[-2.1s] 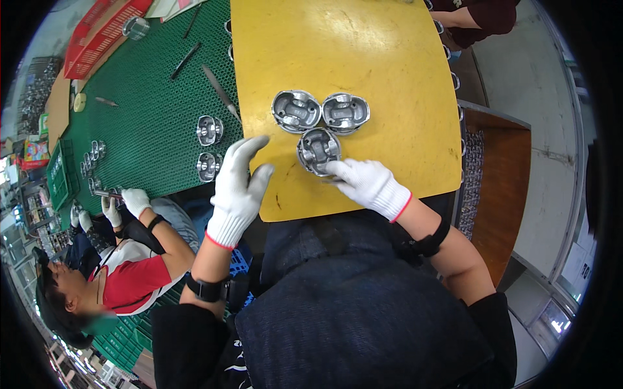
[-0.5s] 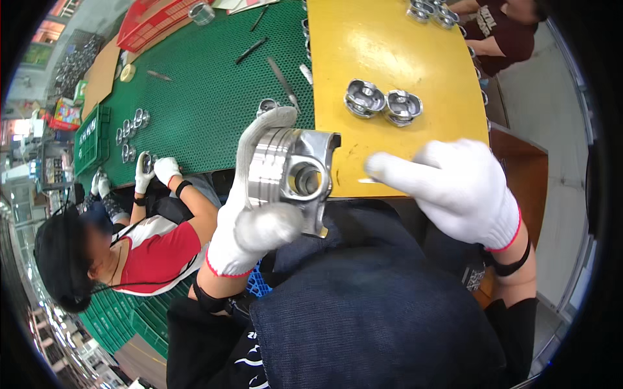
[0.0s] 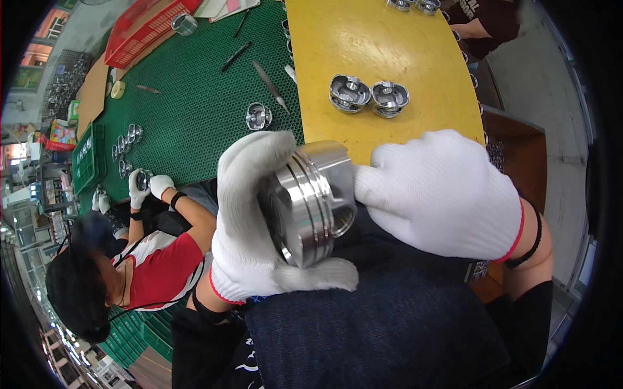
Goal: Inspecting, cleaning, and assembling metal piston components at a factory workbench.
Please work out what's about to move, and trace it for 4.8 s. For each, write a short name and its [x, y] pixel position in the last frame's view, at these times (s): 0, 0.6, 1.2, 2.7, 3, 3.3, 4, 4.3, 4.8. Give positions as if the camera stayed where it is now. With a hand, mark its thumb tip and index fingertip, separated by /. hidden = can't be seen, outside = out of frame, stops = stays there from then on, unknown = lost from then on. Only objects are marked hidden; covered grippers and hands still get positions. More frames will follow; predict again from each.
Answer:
silver metal piston: [307, 202] [277, 183] [290, 174] [254, 149] stops
silver metal piston: [389, 98] [389, 98] [389, 98] [387, 103] [386, 139] [332, 171] [265, 235] [268, 244] [313, 235]
small dark metal scraper: [349, 163] [348, 147] hidden [400, 107] [421, 118] [455, 140] [381, 173] [442, 137] hidden
left hand: [343, 294]/[268, 136] [282, 206]/[264, 120] [343, 233]/[238, 116] [241, 169]/[236, 151] [301, 128]/[328, 115] [286, 183]/[320, 132] [234, 294]/[241, 180] [214, 297]/[257, 172] [340, 324]/[274, 163]
right hand: [386, 195]/[373, 180] [406, 149]/[367, 130] [338, 175]/[312, 156] [404, 115]/[404, 107] [411, 156]/[409, 141] [430, 151]/[421, 110] [396, 187]/[377, 163] [447, 154]/[417, 113] [380, 187]/[350, 181]

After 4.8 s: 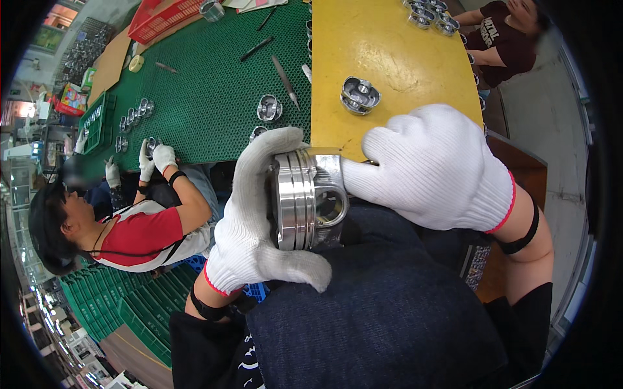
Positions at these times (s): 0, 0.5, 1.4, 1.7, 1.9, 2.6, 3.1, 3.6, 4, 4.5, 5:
silver metal piston: [309, 200] [220, 171] [294, 155] [236, 119] [225, 121] [155, 206] [158, 235] [152, 211] [129, 166] [207, 123] [247, 96]
small dark metal scraper: hidden hidden hidden [347, 115] [337, 140] [266, 77] [263, 74] [258, 68] [248, 56] [489, 106] [503, 79]
blade wrapped in white tape: [307, 73] [307, 73] [307, 73] [307, 73] [307, 73] [307, 73] [326, 72] [286, 61] [225, 100] [407, 145] [461, 99]
left hand: [323, 304]/[281, 133] [313, 292]/[151, 151] [341, 248]/[269, 119] [298, 196]/[203, 101] [252, 134]/[210, 107] [135, 227]/[167, 191] [136, 253]/[166, 223] [135, 233]/[167, 205] [199, 202]/[117, 162] [294, 178]/[142, 122] [297, 146]/[160, 94]
right hand: [379, 172]/[350, 162] [371, 158]/[321, 132] [341, 182]/[320, 167] [363, 137]/[340, 112] [356, 152]/[337, 135] [255, 90]/[259, 88] [326, 75]/[330, 75] [281, 70]/[286, 72] [228, 129]/[220, 114] [325, 209]/[334, 129] [382, 153]/[373, 102]

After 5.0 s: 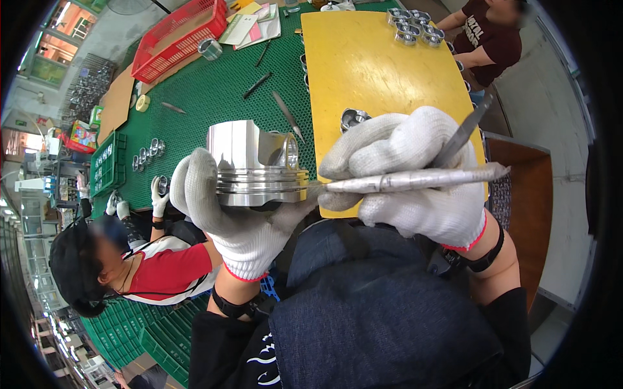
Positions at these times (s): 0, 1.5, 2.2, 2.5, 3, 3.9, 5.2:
silver metal piston: [257, 163] [253, 183] [245, 154] [178, 176] [178, 176] [178, 176] hidden
silver metal piston: [354, 121] [360, 134] [342, 151] [284, 166] [308, 203] [288, 204] [243, 150]
small dark metal scraper: [463, 131] [383, 142] [381, 213] hidden hidden [337, 181] hidden
blade wrapped in white tape: [409, 180] hidden [405, 148] stops
left hand: [303, 192]/[186, 167] [248, 182]/[249, 181] [242, 159]/[239, 151] [288, 218]/[245, 131] [323, 271]/[284, 147] [324, 236]/[272, 149] [236, 150]/[238, 146]
right hand: [362, 212]/[353, 173] [377, 153]/[382, 145] [378, 210]/[368, 189] [341, 206]/[334, 179] [376, 176]/[345, 170] [392, 180]/[352, 169] [407, 272]/[409, 275]

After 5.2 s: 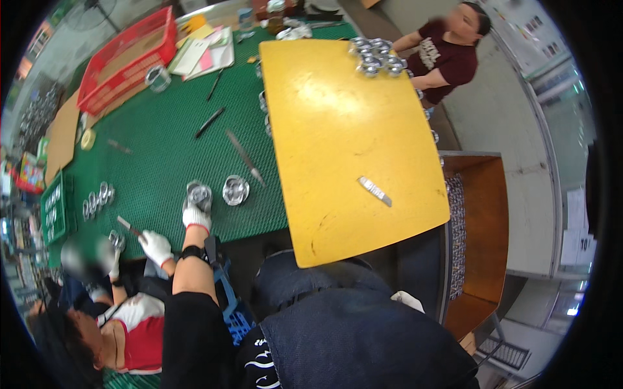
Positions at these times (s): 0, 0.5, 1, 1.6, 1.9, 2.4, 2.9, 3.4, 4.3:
silver metal piston: [199, 194] [125, 241] stops
silver metal piston: [369, 65] [369, 65] [366, 64] [360, 107] [344, 186] [336, 195] [300, 258] [276, 275] [317, 317]
silver metal piston: [361, 49] [361, 49] [362, 44] [357, 76] [335, 146] [331, 160] stops
small dark metal scraper: hidden [412, 216] [409, 206] [410, 211] [417, 199] [344, 202] [350, 213] [360, 232] hidden
left hand: [191, 195]/[193, 190] [202, 142]/[190, 125] [355, 63]/[361, 54] [353, 99]/[359, 91] [336, 177]/[338, 167] [289, 234]/[284, 207] [328, 330]/[237, 232] [235, 323]/[260, 230] [347, 351]/[277, 300]
right hand: [387, 299]/[389, 301] [413, 222]/[414, 219] [411, 208]/[412, 206] [412, 213]/[414, 211] [416, 201]/[418, 198] [352, 205]/[351, 197] [340, 271]/[334, 256] [375, 242]/[356, 220] [358, 293]/[338, 291]

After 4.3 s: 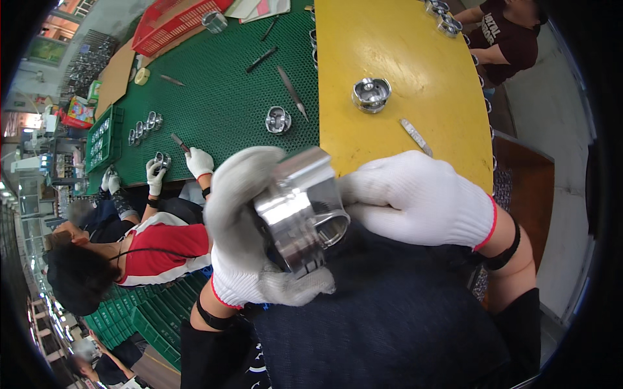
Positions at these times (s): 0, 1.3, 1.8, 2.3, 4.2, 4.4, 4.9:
silver metal piston: [302, 209] [240, 166] [239, 129] [148, 172] stops
silver metal piston: [372, 94] [368, 95] [374, 125] [301, 123] [303, 229] [213, 292] [258, 238]
small dark metal scraper: hidden [386, 111] [403, 124] [358, 109] hidden [418, 189] hidden
left hand: [331, 279]/[255, 161] [220, 161]/[238, 149] [229, 131]/[231, 125] [244, 119]/[225, 92] [334, 274]/[243, 214] [228, 295]/[162, 214] [323, 279]/[232, 178]
right hand: [365, 209]/[342, 201] [373, 120]/[369, 101] [389, 135]/[391, 125] [325, 133]/[328, 121] [354, 208]/[340, 206] [364, 137]/[333, 122] [336, 191]/[315, 182]

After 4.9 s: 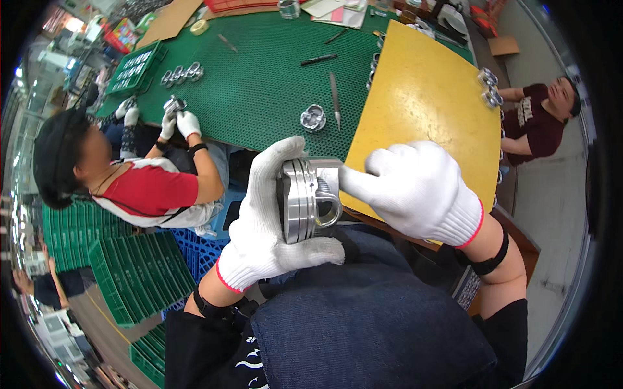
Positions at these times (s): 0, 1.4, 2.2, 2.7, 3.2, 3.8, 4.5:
silver metal piston: [311, 198] [272, 118] [302, 98] stops
silver metal piston: [493, 98] [493, 98] [489, 97] [474, 94] [480, 102] [452, 157] [402, 156]
silver metal piston: [488, 78] [488, 78] [486, 76] [475, 73] [489, 88] [459, 134] [447, 172]
small dark metal scraper: hidden [505, 219] hidden hidden hidden hidden [450, 166]
left hand: [343, 263]/[292, 141] [264, 117]/[258, 108] [421, 192]/[428, 167] [417, 193]/[426, 166] [426, 193]/[435, 166] [446, 170]/[429, 129] [397, 140]/[405, 146]
right hand: [374, 190]/[360, 175] [502, 230]/[505, 219] [494, 99]/[487, 88] [481, 94]/[475, 82] [489, 100]/[487, 90] [462, 153]/[451, 145] [446, 179]/[440, 166]

